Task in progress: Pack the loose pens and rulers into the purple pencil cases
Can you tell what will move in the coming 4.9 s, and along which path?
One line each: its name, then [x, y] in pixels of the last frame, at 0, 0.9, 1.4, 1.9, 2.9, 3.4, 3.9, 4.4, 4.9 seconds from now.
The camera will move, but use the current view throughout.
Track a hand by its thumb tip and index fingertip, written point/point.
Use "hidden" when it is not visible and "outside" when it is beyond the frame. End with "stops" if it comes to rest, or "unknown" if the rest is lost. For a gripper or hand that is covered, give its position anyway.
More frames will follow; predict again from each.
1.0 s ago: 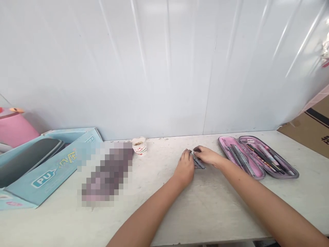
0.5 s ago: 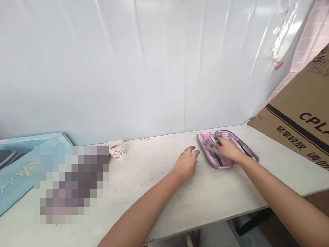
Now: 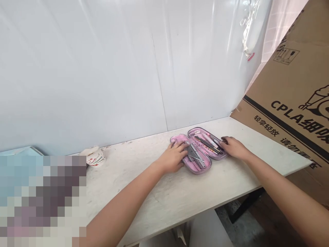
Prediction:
purple pencil case: [198, 149] [173, 140] [161, 144] [171, 149] [157, 156] [188, 122] [214, 126] [153, 164] [105, 192]
left hand: [184, 165]/[188, 157] [174, 135]/[170, 133] [161, 134]/[156, 137] [190, 144]/[178, 142] [136, 152]/[142, 149] unknown
right hand: [219, 142]/[219, 142] [196, 139]/[191, 138] [181, 145]/[182, 149] [193, 133]/[195, 135] [173, 142]/[168, 135] [193, 131]/[196, 119] [224, 126]/[224, 122] [158, 160]/[166, 146] [107, 182]/[119, 174]

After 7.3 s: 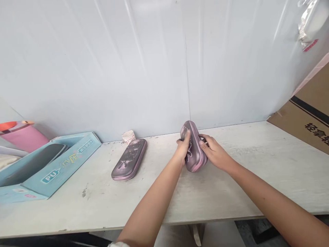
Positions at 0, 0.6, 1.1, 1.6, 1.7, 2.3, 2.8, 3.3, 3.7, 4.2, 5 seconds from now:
purple pencil case: [193, 145] [201, 152] [213, 129] [175, 145] [173, 146] [211, 119] [199, 127] [209, 125] [230, 146] [218, 150] [197, 145]
thick pink marker: hidden hidden hidden hidden hidden [164, 147] [164, 147] [164, 147] [164, 147] [159, 143] [150, 136]
clear straight ruler: hidden [206, 155] [215, 135] [153, 163] stops
left hand: [187, 132]/[186, 138] [198, 142]/[186, 131] [221, 117]/[213, 110] [174, 143]/[170, 137] [171, 147]/[165, 138] [184, 136]/[187, 134] [188, 125]/[195, 125] [201, 121]/[198, 120] [240, 142]/[227, 135] [171, 141]/[164, 140] [145, 127]/[147, 130]
right hand: [201, 142]/[198, 136] [224, 154]/[221, 146] [230, 133]/[223, 113] [176, 150]/[171, 136] [173, 151]/[169, 137] [237, 121]/[235, 105] [209, 145]/[203, 146] [232, 146]/[235, 156] [235, 125]/[239, 125] [214, 137]/[220, 132] [167, 161]/[173, 165]

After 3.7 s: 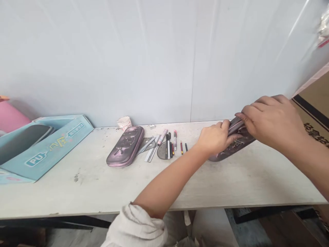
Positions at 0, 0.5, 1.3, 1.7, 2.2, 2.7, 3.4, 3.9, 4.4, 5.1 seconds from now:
purple pencil case: [234, 139] [216, 143] [196, 136] stops
slim pink pen: [175, 140] [175, 140] [175, 140] [175, 140] [188, 132] [208, 121] [316, 138] [299, 136] [230, 120] [169, 131]
thick pink marker: [162, 137] [157, 133] [148, 124] [149, 128] hidden hidden [161, 136] stops
black pen: hidden hidden hidden [157, 151] [136, 164] stops
left hand: [244, 136]/[230, 128] [169, 131]/[162, 130] [143, 114]/[146, 118] [147, 120]/[152, 121] [171, 140]/[178, 136] [200, 122]/[197, 125] [287, 136]/[270, 143] [278, 132]/[263, 140] [216, 122]/[212, 129] [151, 133]/[149, 139]
right hand: [242, 119]/[245, 118] [214, 130]/[219, 126] [166, 151]/[171, 155] [163, 157]/[170, 160] [173, 139]/[177, 139] [216, 117]/[219, 124] [328, 140]/[317, 127] [325, 133]/[311, 129] [242, 114]/[242, 124] [176, 129]/[173, 129]

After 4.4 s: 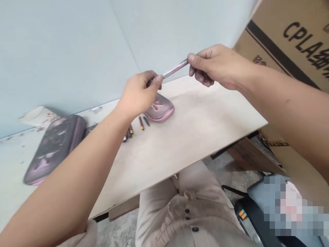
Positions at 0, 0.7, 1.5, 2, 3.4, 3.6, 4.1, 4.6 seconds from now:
purple pencil case: [54, 149] [54, 149] [54, 149] [54, 149] [49, 154] [77, 132] [121, 114] [120, 100]
slim pink pen: [174, 69] [103, 113] [137, 92] [148, 95] hidden hidden hidden hidden
left hand: [160, 78]/[160, 91] [78, 125]/[83, 132] [133, 103]/[134, 114] [143, 104]/[144, 104] [37, 134]/[61, 139] [61, 120]/[83, 113] [131, 107]/[134, 102] [130, 94]/[125, 82]
right hand: [187, 54]/[191, 72] [117, 107]/[114, 108] [149, 88]/[146, 88] [165, 88]/[167, 97] [101, 119]/[103, 116] [72, 72]/[65, 74] [160, 78]/[168, 86] [176, 64]/[178, 68]

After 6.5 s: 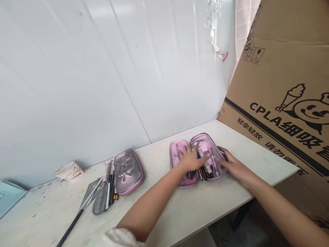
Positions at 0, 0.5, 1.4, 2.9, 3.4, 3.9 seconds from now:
purple pencil case: [198, 160] [199, 135] [180, 115] [172, 161] [217, 163] [215, 149]
left hand: [207, 158]/[197, 143] [197, 128]/[192, 117] [159, 151]/[162, 145] [164, 148]/[164, 146] [207, 151]/[205, 149] [166, 152]/[161, 154]
right hand: [216, 158]/[215, 147] [205, 137]/[196, 117] [194, 117]/[190, 95] [198, 150]/[196, 153] [229, 149]/[221, 149] [217, 142]/[219, 140]

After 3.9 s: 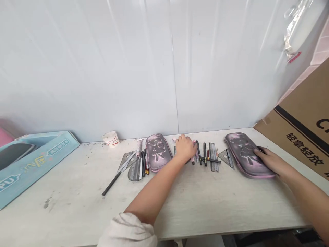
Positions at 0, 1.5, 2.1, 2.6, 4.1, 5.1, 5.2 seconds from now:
purple pencil case: [248, 155] [228, 148] stops
slim pink pen: [196, 152] hidden [197, 143] [200, 148] [202, 148] [210, 142] [210, 143]
left hand: [198, 143]/[193, 143] [187, 139]/[186, 141] [191, 144]/[190, 144] [190, 147]/[188, 154] [195, 148]/[187, 154] [196, 142]/[193, 153] [195, 143]/[192, 154]
right hand: [254, 148]/[254, 147] [197, 153]/[198, 151] [205, 142]/[207, 150] [205, 148]/[204, 148] [211, 148]/[206, 148] [218, 144]/[214, 142] [217, 144]/[213, 142]

